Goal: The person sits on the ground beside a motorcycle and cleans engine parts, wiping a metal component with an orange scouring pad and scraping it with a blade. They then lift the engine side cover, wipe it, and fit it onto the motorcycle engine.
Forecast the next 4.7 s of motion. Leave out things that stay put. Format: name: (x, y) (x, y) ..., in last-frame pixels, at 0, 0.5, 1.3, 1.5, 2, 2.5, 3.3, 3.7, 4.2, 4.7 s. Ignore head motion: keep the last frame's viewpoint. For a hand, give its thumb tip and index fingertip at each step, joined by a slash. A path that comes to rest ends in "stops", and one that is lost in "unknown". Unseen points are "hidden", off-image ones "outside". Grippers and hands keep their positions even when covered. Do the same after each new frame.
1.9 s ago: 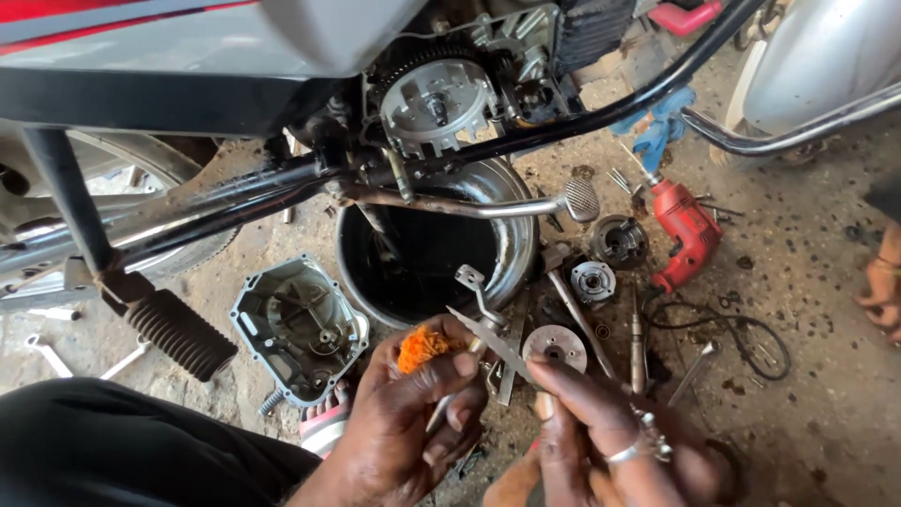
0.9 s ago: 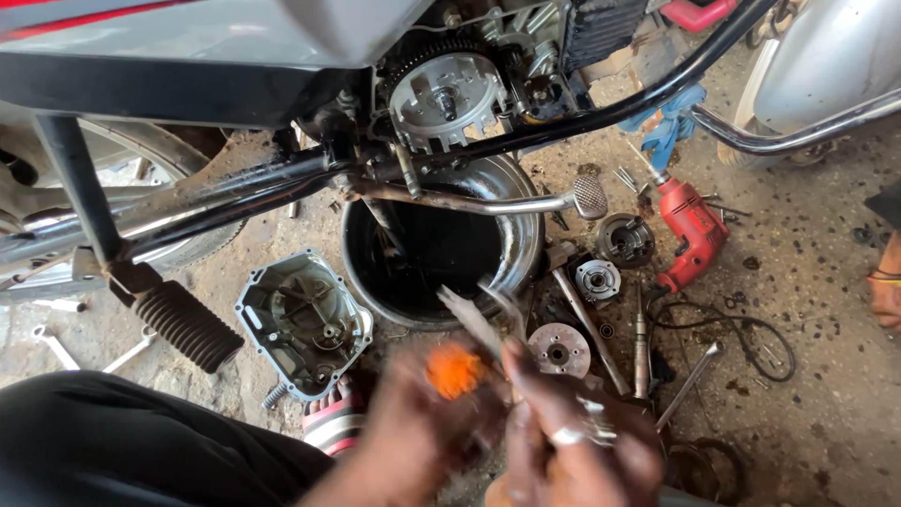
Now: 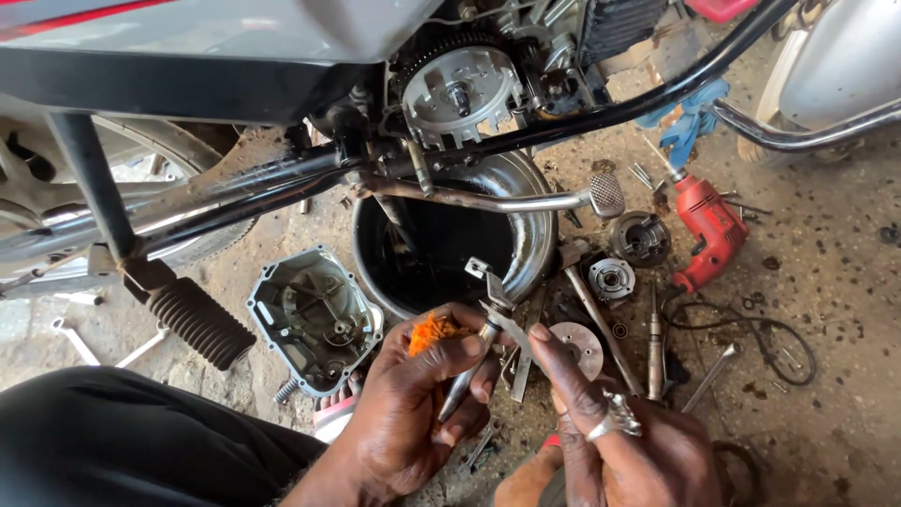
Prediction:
metal shaft with lever arm: (484, 338) (490, 323) (524, 355) (530, 362) (526, 368) (526, 370) (481, 293) (483, 224) (507, 251) (508, 258)
orange scouring pad: (432, 335) (435, 341) (465, 374) (473, 382) (468, 382) (463, 372) (431, 299) (445, 230) (462, 270) (466, 281)
flat scraping blade: (512, 334) (514, 341) (567, 372) (570, 377) (567, 385) (561, 382) (719, 265) (565, 210) (533, 294) (533, 296)
left hand: (470, 341)/(479, 329) (483, 353)/(480, 334) (516, 389)/(505, 379) (517, 402)/(509, 385) (514, 403)/(503, 392) (507, 405)/(500, 386) (469, 321)/(473, 301) (485, 234)/(484, 220) (511, 276)/(504, 254) (517, 283)/(507, 264)
right hand: (573, 403)/(549, 342) (584, 407)/(555, 347) (621, 397)/(604, 351) (614, 399)/(600, 360) (606, 403)/(585, 368) (618, 403)/(593, 364) (700, 324)/(670, 295) (587, 249)/(562, 225) (544, 338)/(544, 289) (547, 333)/(547, 288)

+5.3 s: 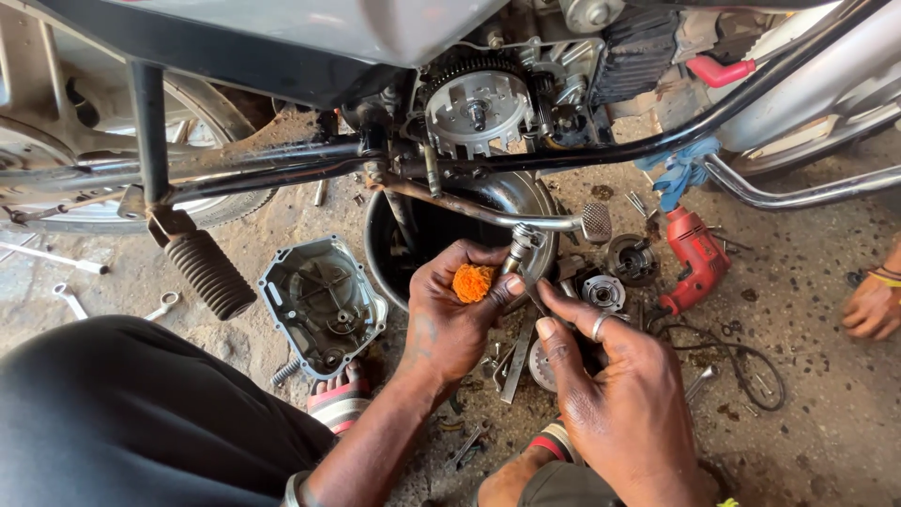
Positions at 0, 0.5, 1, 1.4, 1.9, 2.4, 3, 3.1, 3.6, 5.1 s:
metal shaft with lever arm: (514, 258) (510, 264) (503, 268) (493, 264) (488, 273) (494, 282) (514, 285) (516, 285) (526, 289) (516, 289)
orange scouring pad: (473, 283) (467, 290) (463, 295) (456, 294) (456, 300) (461, 304) (483, 308) (485, 306) (489, 308) (481, 309)
flat scraping blade: (538, 299) (533, 304) (513, 302) (501, 294) (504, 278) (551, 300) (530, 311) (533, 311) (546, 320) (535, 313)
left hand: (523, 281)/(512, 264) (514, 284)/(505, 276) (502, 282)/(496, 283) (494, 291)/(486, 279) (491, 293)/(484, 282) (481, 278)/(499, 273) (513, 296)/(524, 287) (517, 295)/(528, 293) (527, 305)/(529, 296) (515, 304)/(508, 298)
right hand: (543, 326)/(545, 291) (539, 332)/(537, 302) (513, 336)/(525, 298) (500, 335)/(510, 306) (495, 321)/(513, 286) (552, 333)/(558, 286) (541, 349)/(543, 299) (549, 350)/(551, 303) (568, 356)/(561, 313) (548, 354)/(548, 318)

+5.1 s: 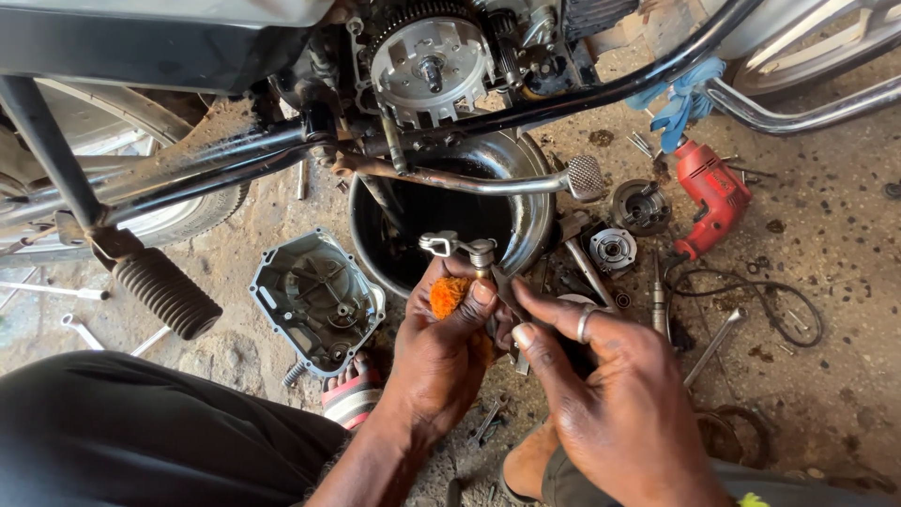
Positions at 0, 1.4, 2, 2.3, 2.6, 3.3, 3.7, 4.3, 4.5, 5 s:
metal shaft with lever arm: (484, 269) (461, 268) (469, 267) (467, 270) (476, 274) (470, 277) (469, 284) (464, 277) (483, 287) (533, 316)
orange scouring pad: (449, 297) (438, 305) (448, 304) (447, 307) (453, 307) (452, 314) (455, 318) (437, 296) (457, 317) (493, 331)
flat scraping blade: (507, 293) (483, 296) (487, 293) (490, 292) (498, 298) (498, 294) (495, 298) (508, 289) (529, 286) (596, 255)
left hand: (485, 286)/(478, 280) (475, 287)/(484, 283) (490, 295)/(496, 292) (482, 300)/(493, 287) (481, 295)/(498, 287) (483, 297)/(499, 309) (487, 306)/(497, 308) (456, 278)/(480, 296) (466, 284)/(497, 312) (538, 327)/(542, 350)
right hand: (525, 337)/(523, 296) (490, 338)/(500, 290) (491, 333)/(496, 286) (506, 328)/(502, 289) (513, 322)/(506, 292) (510, 311)/(501, 294) (505, 310)/(494, 297) (528, 327)/(523, 288) (551, 328)/(541, 283) (590, 301)/(574, 269)

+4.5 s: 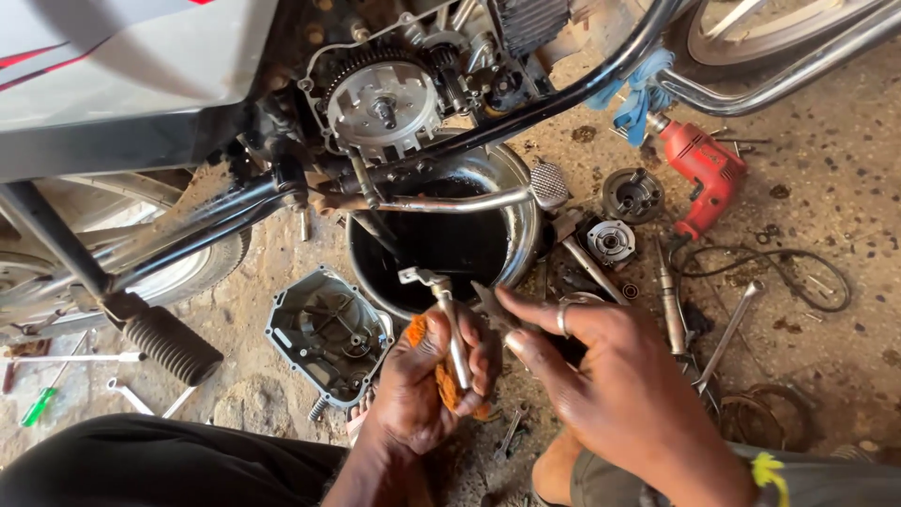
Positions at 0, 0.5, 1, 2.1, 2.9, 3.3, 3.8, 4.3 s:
metal shaft with lever arm: (449, 313) (500, 335) (445, 284) (433, 242) (526, 332) (536, 325) (546, 318) (523, 310)
orange scouring pad: (427, 345) (464, 354) (420, 301) (456, 269) (584, 334) (553, 330) (603, 338) (547, 327)
flat scraping blade: (491, 307) (552, 268) (519, 367) hidden hidden hidden (431, 354) (431, 354)
left hand: (432, 313)/(465, 335) (504, 345)/(515, 366) (440, 272)/(467, 289) (480, 285)/(488, 279) (499, 286)/(533, 279) (533, 304)/(556, 323) (510, 287)/(542, 321) (538, 313)/(539, 311)
right hand: (513, 345)/(503, 302) (549, 314)/(535, 283) (529, 375)/(533, 358) (485, 299)/(479, 266) (564, 327)/(551, 286) (548, 339)/(520, 276) (582, 298)/(573, 296) (554, 342)/(513, 260)

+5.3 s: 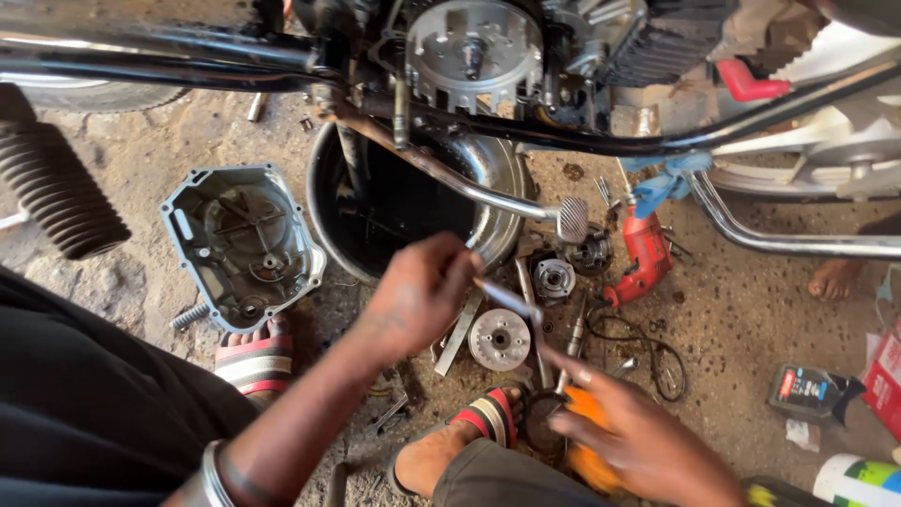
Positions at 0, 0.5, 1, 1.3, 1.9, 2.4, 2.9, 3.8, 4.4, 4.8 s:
metal shaft with lever arm: (510, 299) (514, 267) (519, 231) (487, 245) (461, 225) (457, 226) (460, 238) (440, 204) (400, 145) (534, 270)
orange scouring pad: (591, 430) (505, 317) (508, 274) (458, 292) (495, 281) (468, 284) (519, 311) (483, 274) (425, 264) (457, 339)
left hand: (478, 264)/(471, 276) (488, 273)/(477, 286) (461, 225)/(495, 235) (444, 240)/(494, 248) (442, 201)/(475, 221) (432, 202)/(460, 216) (439, 213)/(483, 235) (426, 220)/(448, 240) (379, 148)/(409, 170) (497, 224)/(499, 252)
right hand: (553, 413)/(548, 339) (500, 328)/(518, 286) (513, 312)/(525, 258) (462, 319)/(468, 293) (483, 288)/(492, 275) (491, 322)/(462, 284) (505, 314)/(502, 300) (438, 387)/(491, 270) (499, 352)/(486, 334) (576, 295)/(589, 243)

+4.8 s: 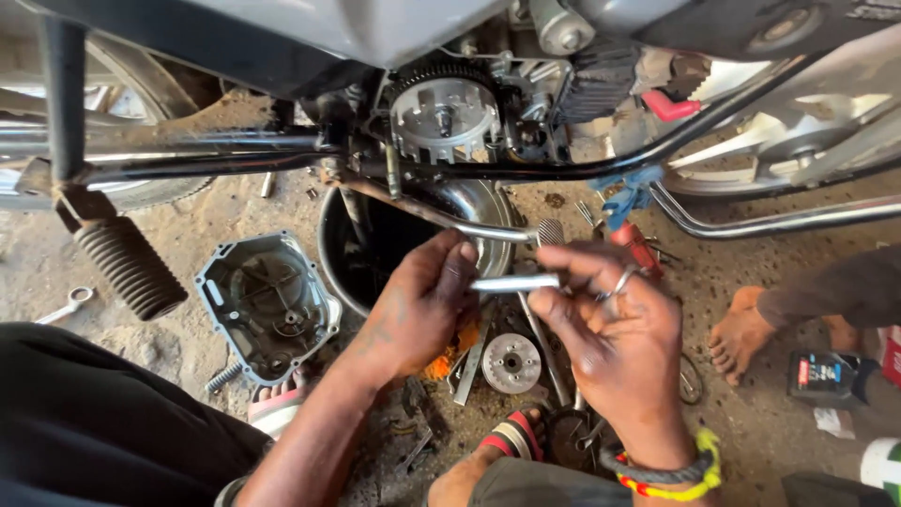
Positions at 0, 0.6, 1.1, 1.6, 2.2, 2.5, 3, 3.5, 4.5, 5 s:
metal shaft with lever arm: (507, 283) (563, 283) (506, 266) (386, 277) (525, 321) (423, 401) hidden hidden hidden hidden
orange scouring pad: (453, 348) (499, 355) (475, 335) (374, 333) (392, 331) (317, 389) (237, 358) hidden hidden hidden
grey engine side cover: (268, 307) (268, 307) (268, 307) (268, 307) (268, 307) (268, 307) (268, 307) (285, 334) (451, 365) (408, 380)
left hand: (474, 251)/(480, 274) (515, 276)/(524, 282) (464, 259)/(479, 262) (356, 271)/(375, 277) (416, 261)/(403, 263) (349, 294)/(339, 290) (299, 344)/(289, 347) (280, 336)/(286, 317) (441, 366)/(440, 366) (388, 384)/(383, 387)
right hand: (540, 298)/(544, 257) (585, 293)/(593, 265) (458, 350)/(448, 323) (406, 351)/(403, 341) (509, 334)/(508, 342) (422, 416)/(432, 408) (405, 370)/(415, 369) (415, 371)/(417, 379) (658, 424)/(654, 405) (699, 380)/(710, 368)

